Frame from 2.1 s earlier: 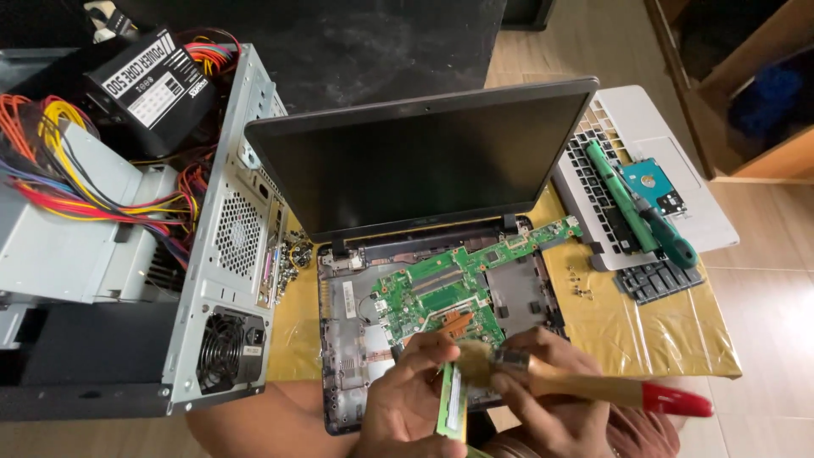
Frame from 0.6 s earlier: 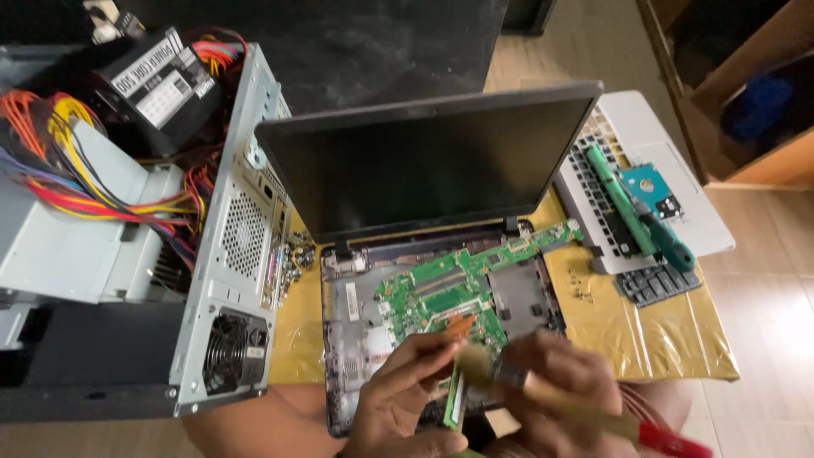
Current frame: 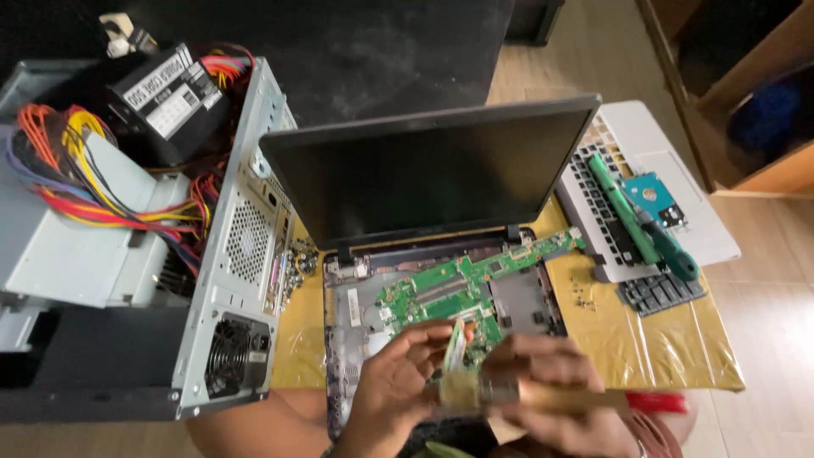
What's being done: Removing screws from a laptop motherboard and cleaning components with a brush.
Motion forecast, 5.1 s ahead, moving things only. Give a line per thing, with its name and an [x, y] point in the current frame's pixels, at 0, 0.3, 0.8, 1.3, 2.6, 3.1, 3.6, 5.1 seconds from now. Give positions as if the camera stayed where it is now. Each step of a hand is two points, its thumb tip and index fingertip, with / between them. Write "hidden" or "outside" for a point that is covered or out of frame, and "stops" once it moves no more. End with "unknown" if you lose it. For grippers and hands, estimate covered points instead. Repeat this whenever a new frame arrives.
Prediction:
wooden brush with red tip: [566, 398] [550, 326] [561, 253] [584, 218] [556, 237] [561, 245] [561, 247] [552, 234]
green RAM stick: [453, 356] [454, 320] [450, 271] [463, 250] [462, 247] stops
left hand: [452, 389]/[450, 331] [454, 363]/[450, 304] [454, 295]/[458, 250] [468, 272]/[476, 227] [452, 282]/[445, 195] [457, 282]/[448, 195] [459, 277]/[451, 197] [466, 275]/[460, 201]
right hand: [490, 392]/[492, 390] [486, 350]/[479, 335] [491, 282]/[486, 263] [516, 231]/[500, 217] [485, 248]/[485, 227] [487, 257]/[485, 252] [490, 253]/[487, 249] [480, 256]/[481, 239]

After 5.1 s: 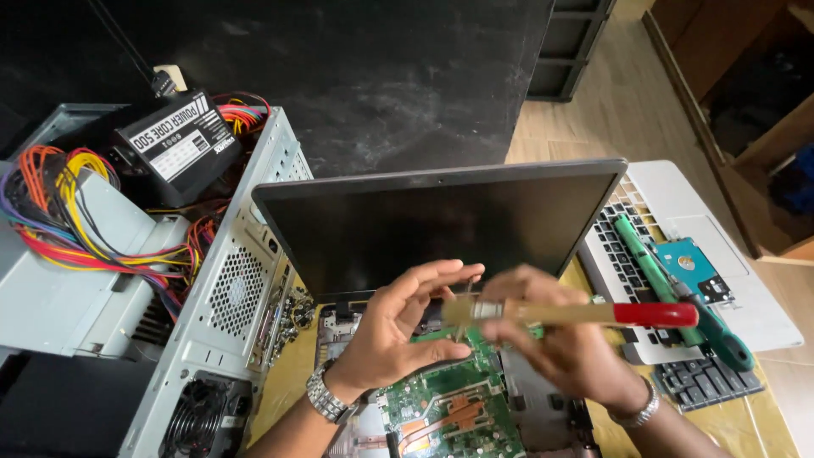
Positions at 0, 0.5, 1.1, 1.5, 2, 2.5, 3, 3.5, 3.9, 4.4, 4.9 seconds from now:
wooden brush with red tip: [570, 313] [566, 317] [572, 311] [569, 333] [566, 328] [556, 286] [563, 292] [567, 319] [577, 298] [575, 301] [576, 321]
green RAM stick: [459, 318] [461, 316] [457, 318] [455, 307] [455, 317] [466, 319] [477, 328] [471, 323] [465, 329] stops
left hand: [466, 355]/[464, 268] [469, 360]/[464, 267] [470, 360]/[463, 268] [457, 353]/[449, 269] [454, 356]/[446, 287] [474, 358]/[465, 289] [486, 374]/[472, 286] [472, 371]/[469, 277] stops
right hand: [485, 333]/[488, 310] [485, 339]/[484, 316] [485, 322]/[487, 296] [487, 342]/[485, 318] [490, 348]/[481, 324] [503, 311]/[512, 329] [501, 320]/[492, 311] [498, 345]/[491, 314] [495, 332]/[489, 307] [498, 338]/[490, 314] [497, 356]/[489, 329]

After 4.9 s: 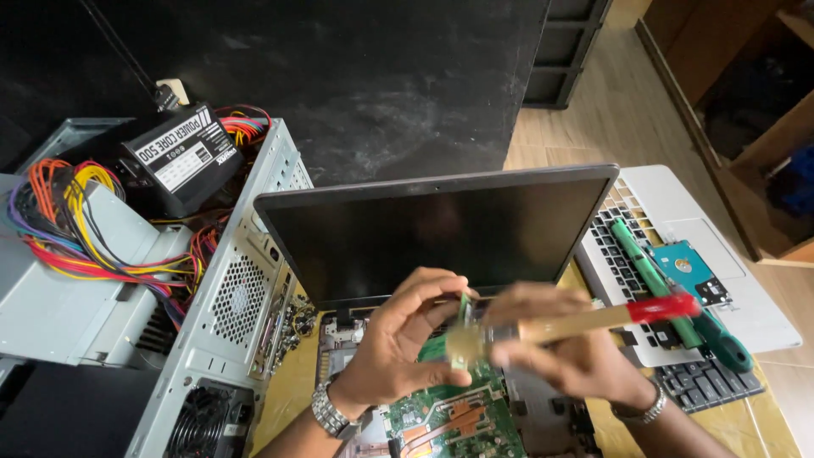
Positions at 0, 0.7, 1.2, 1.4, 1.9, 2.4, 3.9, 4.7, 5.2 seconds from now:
wooden brush with red tip: [572, 324] [574, 337] [576, 326] [572, 311] [573, 320] [575, 315] [567, 322] [536, 293] [521, 300]
left hand: [466, 373]/[467, 288] [468, 385]/[472, 295] [473, 372]/[469, 284] [473, 368]/[466, 278] [471, 364]/[465, 279] [462, 362]/[455, 276] [474, 356]/[468, 273] [481, 365]/[470, 274] [488, 370]/[475, 275]
right hand: [495, 360]/[487, 334] [500, 364]/[492, 333] [494, 335]/[492, 327] [490, 331]/[489, 321] [497, 339]/[486, 316] [492, 339]/[485, 317] [486, 322]/[493, 310] [486, 322]/[491, 324] [487, 341]/[489, 334]

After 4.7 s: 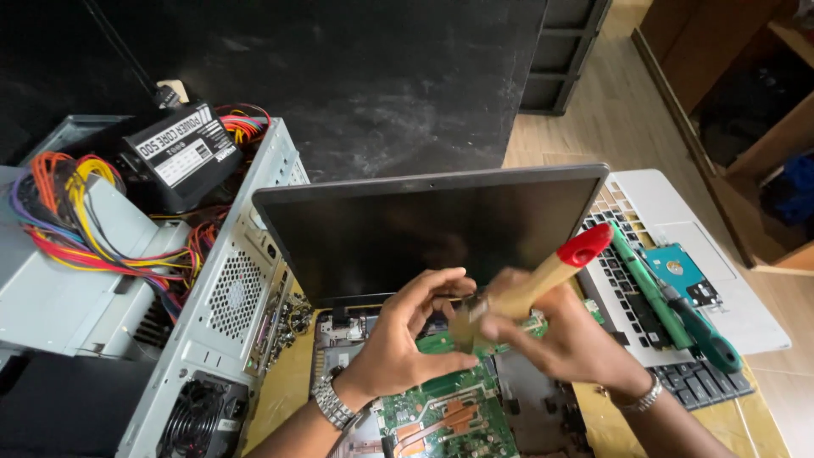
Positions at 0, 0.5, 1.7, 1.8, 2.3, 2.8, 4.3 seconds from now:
wooden brush with red tip: [529, 290] [515, 297] [500, 301] [508, 340] [569, 324] [563, 342] [575, 302]
left hand: [474, 360]/[464, 271] [481, 365]/[470, 272] [478, 372]/[479, 287] [481, 373]/[480, 287] [465, 369]/[463, 279] [450, 366]/[452, 288] [480, 364]/[470, 314]
right hand: [480, 319]/[485, 321] [481, 337]/[483, 330] [473, 335]/[469, 332] [474, 356]/[466, 348] [488, 327]/[485, 300] [480, 338]/[471, 315] [501, 323]/[484, 334]

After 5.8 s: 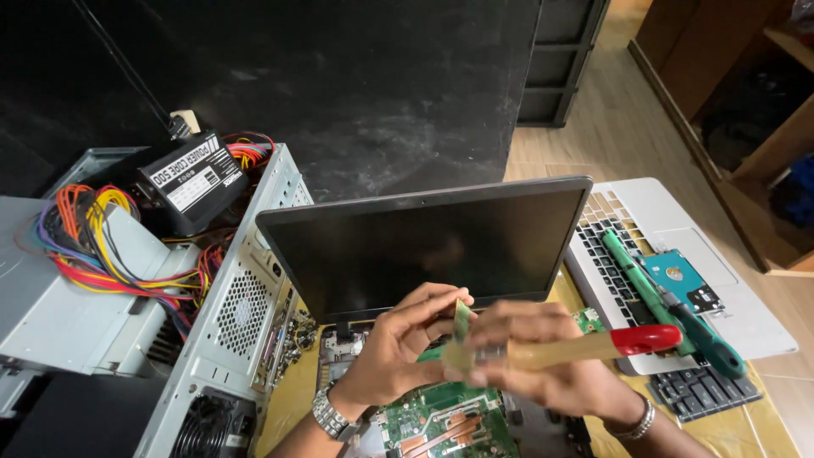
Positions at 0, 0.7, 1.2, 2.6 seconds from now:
wooden brush with red tip: [561, 351] [569, 332] [567, 336] [696, 330]
green RAM stick: [462, 329] [465, 341] [470, 355] hidden
left hand: [461, 371]/[469, 294] [464, 378]/[470, 297] [469, 386]/[480, 305] [467, 375]/[469, 313]
right hand: [473, 361]/[470, 340] [479, 334]/[482, 314] [479, 348]/[476, 334] [662, 348]/[696, 373]

